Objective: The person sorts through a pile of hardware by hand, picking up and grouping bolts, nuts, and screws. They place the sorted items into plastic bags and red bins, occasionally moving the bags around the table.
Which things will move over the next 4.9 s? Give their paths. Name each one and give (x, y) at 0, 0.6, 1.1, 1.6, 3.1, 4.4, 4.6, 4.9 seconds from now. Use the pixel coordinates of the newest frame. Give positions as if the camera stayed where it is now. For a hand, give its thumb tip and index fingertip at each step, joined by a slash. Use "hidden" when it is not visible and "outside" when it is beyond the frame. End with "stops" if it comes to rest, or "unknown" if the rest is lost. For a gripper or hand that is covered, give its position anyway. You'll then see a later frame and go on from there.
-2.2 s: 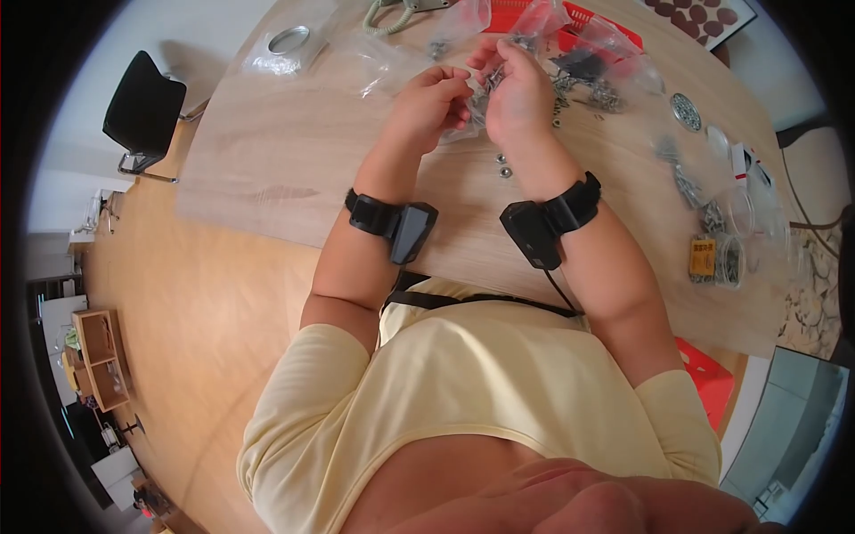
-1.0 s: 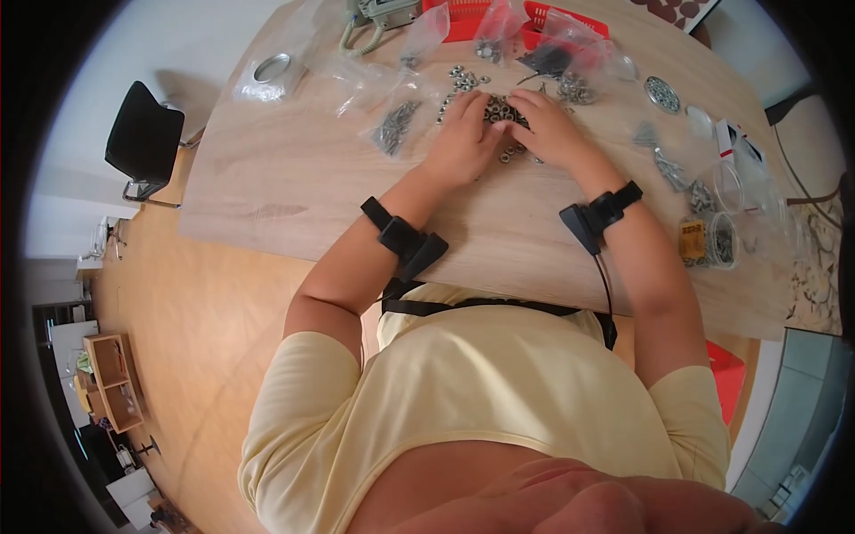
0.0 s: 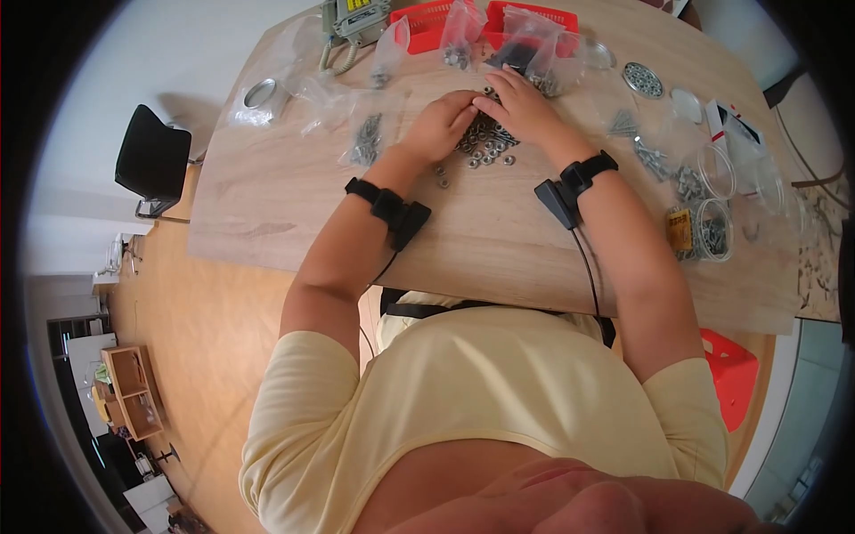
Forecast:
pile of metal nuts: (486, 136) (500, 151) (501, 150) (506, 150) (432, 168) stops
handful of screws: hidden hidden hidden hidden (457, 137) (469, 149) (471, 147) (463, 143)
left hand: (473, 108)/(481, 97) (490, 105)/(494, 90) (481, 93)/(486, 83) (448, 107)/(470, 112) (455, 114)/(458, 127) (467, 119)/(491, 134) (467, 118)/(492, 130) (465, 118)/(481, 127)
right hand: (480, 102)/(489, 74) (521, 129)/(518, 114) (563, 170)/(557, 132) (540, 173)/(536, 130) (566, 190)/(537, 126) (501, 142)/(496, 130) (476, 140)/(469, 129) (514, 129)/(506, 106)

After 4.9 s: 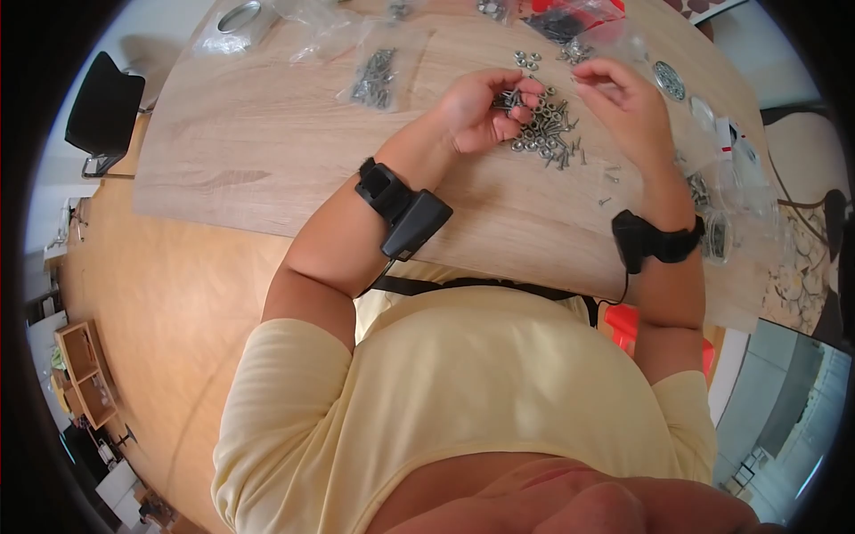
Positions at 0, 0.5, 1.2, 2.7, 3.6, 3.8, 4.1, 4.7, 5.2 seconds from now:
handful of screws: (508, 100) (491, 89) (495, 91) (500, 99) (518, 116) (530, 133) (514, 107) (517, 114) (496, 91)
left hand: (515, 74)/(534, 88) (498, 60)/(511, 71) (504, 64)/(518, 74) (508, 71)/(513, 84) (531, 88)/(540, 109) (544, 100)/(555, 125) (524, 85)/(534, 102) (527, 86)/(543, 105) (504, 69)/(515, 81)
right hand: (579, 102)/(575, 76) (610, 209)/(609, 156) (562, 157)/(561, 125) (576, 156)/(568, 120) (569, 140)/(573, 128) (553, 131)/(555, 118) (587, 139)/(588, 123) (578, 143)/(577, 131) (551, 71)/(551, 63)

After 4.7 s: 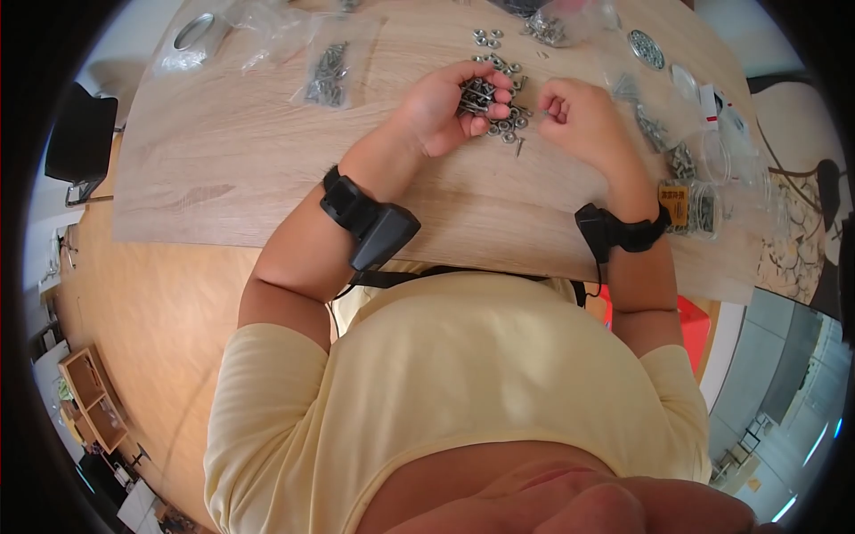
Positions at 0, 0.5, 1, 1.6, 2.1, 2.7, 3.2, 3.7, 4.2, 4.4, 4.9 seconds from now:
clear plastic bag of screws: (329, 72) (329, 72) (329, 72) (329, 72) (329, 72) (340, 77) (359, 92) (357, 98) (347, 99) (346, 99) (345, 79)
handful of screws: (477, 96) (452, 75) (446, 73) (401, 47) (441, 49) (489, 55) (436, 39) (421, 39) (389, 53) hidden hidden
left hand: (485, 66)/(504, 84) (459, 51)/(471, 62) (443, 44)/(466, 51) (390, 23)/(411, 26) (467, 28)/(472, 23) (349, 19)/(351, 16) (381, 57)/(379, 54) (377, 68)/(369, 60) (377, 67)/(372, 54) (374, 68)/(368, 56) (375, 53)/(370, 36)
right hand: (546, 121)/(544, 108) (512, 48)/(512, 39) (496, 61)/(507, 56) outside/(429, 12) (462, 32)/(434, 24) (510, 32)/(488, 30) (442, 2)/(426, 9) (417, 16)/(410, 15) (385, 6)/(373, 18) (370, 7)/(360, 22) (524, 7)/(506, 2)

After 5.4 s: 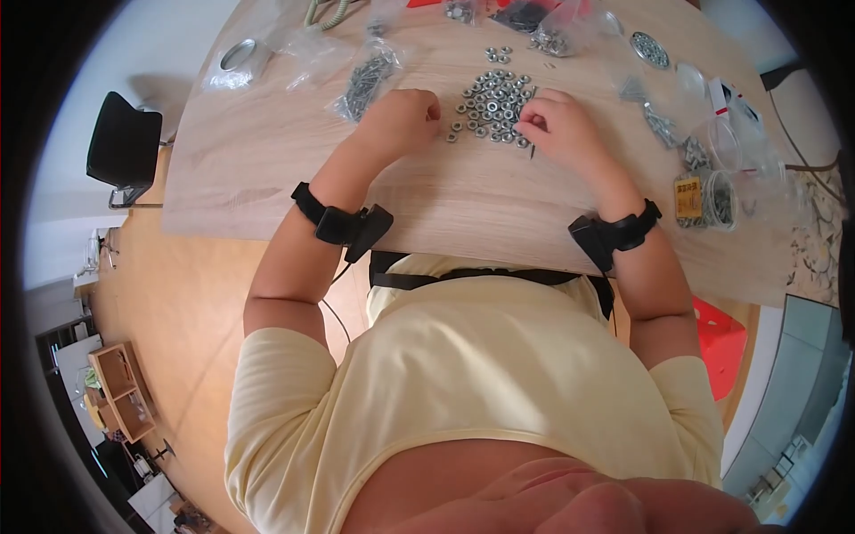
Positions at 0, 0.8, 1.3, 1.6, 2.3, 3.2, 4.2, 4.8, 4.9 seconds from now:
left hand: (435, 127)/(430, 119) (478, 90)/(478, 95) (477, 87)/(474, 84) (465, 84)/(463, 79) (466, 77)/(466, 83) (482, 115)/(475, 113) (495, 117)/(490, 120) (498, 115)/(503, 110) (494, 112)/(497, 109)
right hand: (523, 125)/(525, 118) (568, 93)/(559, 86) (559, 85)/(557, 82) (579, 80)/(572, 79) (536, 119)/(537, 112) (561, 112)/(561, 109) (538, 159)/(535, 152) (540, 96)/(531, 96) (528, 108)/(518, 103)

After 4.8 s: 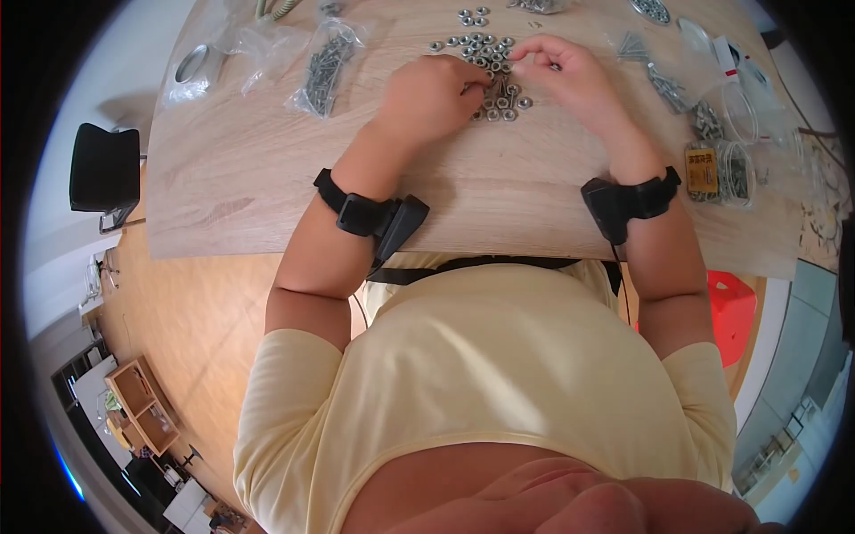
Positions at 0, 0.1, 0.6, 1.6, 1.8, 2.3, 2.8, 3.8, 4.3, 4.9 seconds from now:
clear plastic bag of screws: (326, 69) (326, 69) (326, 69) (326, 69) (326, 69) (326, 69) (326, 69) (361, 76) (356, 87) (357, 81)
small handful of screws: (553, 67) hidden hidden (582, 70) (584, 67) (589, 57) (547, 51) (422, 31) (361, 43) hidden
left hand: (480, 88)/(485, 81) (475, 85)/(479, 80) (482, 98)/(474, 89) (491, 71)/(491, 86) (514, 93)/(489, 93) (492, 78)/(483, 84) (543, 23)/(557, 33) (350, 57)/(342, 63) (350, 66)/(337, 48) (355, 63)/(342, 44)
right hand: (528, 62)/(518, 62) (515, 76)/(503, 70) (532, 91)/(521, 83) (561, 64)/(548, 54) (528, 85)/(517, 74) (583, 37)/(568, 41) (550, 37)/(527, 24) outside outside/(343, 10) outside

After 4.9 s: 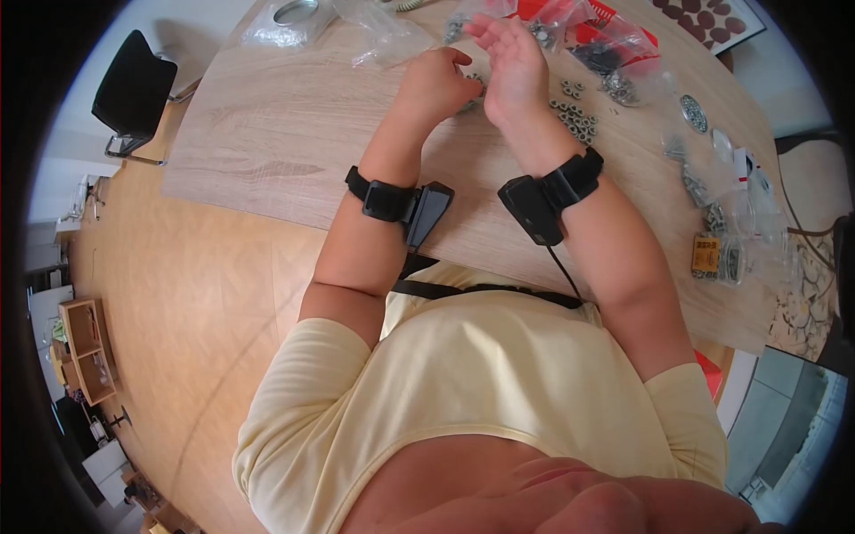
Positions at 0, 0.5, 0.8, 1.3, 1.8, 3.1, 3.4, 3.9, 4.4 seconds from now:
clear plastic bag of screws: (470, 101) (418, 78) (442, 93) (423, 95) stops
pile of metal nuts: (572, 120) (572, 120) (572, 120) (588, 151) (582, 147) (552, 135) (547, 135) (591, 153) (591, 153)
empty clear plastic bag: (383, 37) (383, 37) (383, 37) (382, 35) (507, 23) (497, 58) (482, 54) stops
left hand: (476, 86)/(464, 63) (409, 45)/(418, 32) (428, 52)/(437, 40) (374, 49)/(370, 37) (527, 64)/(539, 58) (530, 96)/(538, 82) (527, 90)/(535, 76) (536, 121)/(533, 112) (554, 135)/(555, 126)
right hand: (517, 23)/(477, 19) (658, 71)/(628, 55) (653, 117)/(646, 104) (558, 184)/(564, 134) (554, 177)/(556, 147) (560, 141)/(563, 129) (564, 138)/(561, 125) (626, 137)/(622, 132) (599, 148)/(601, 142)

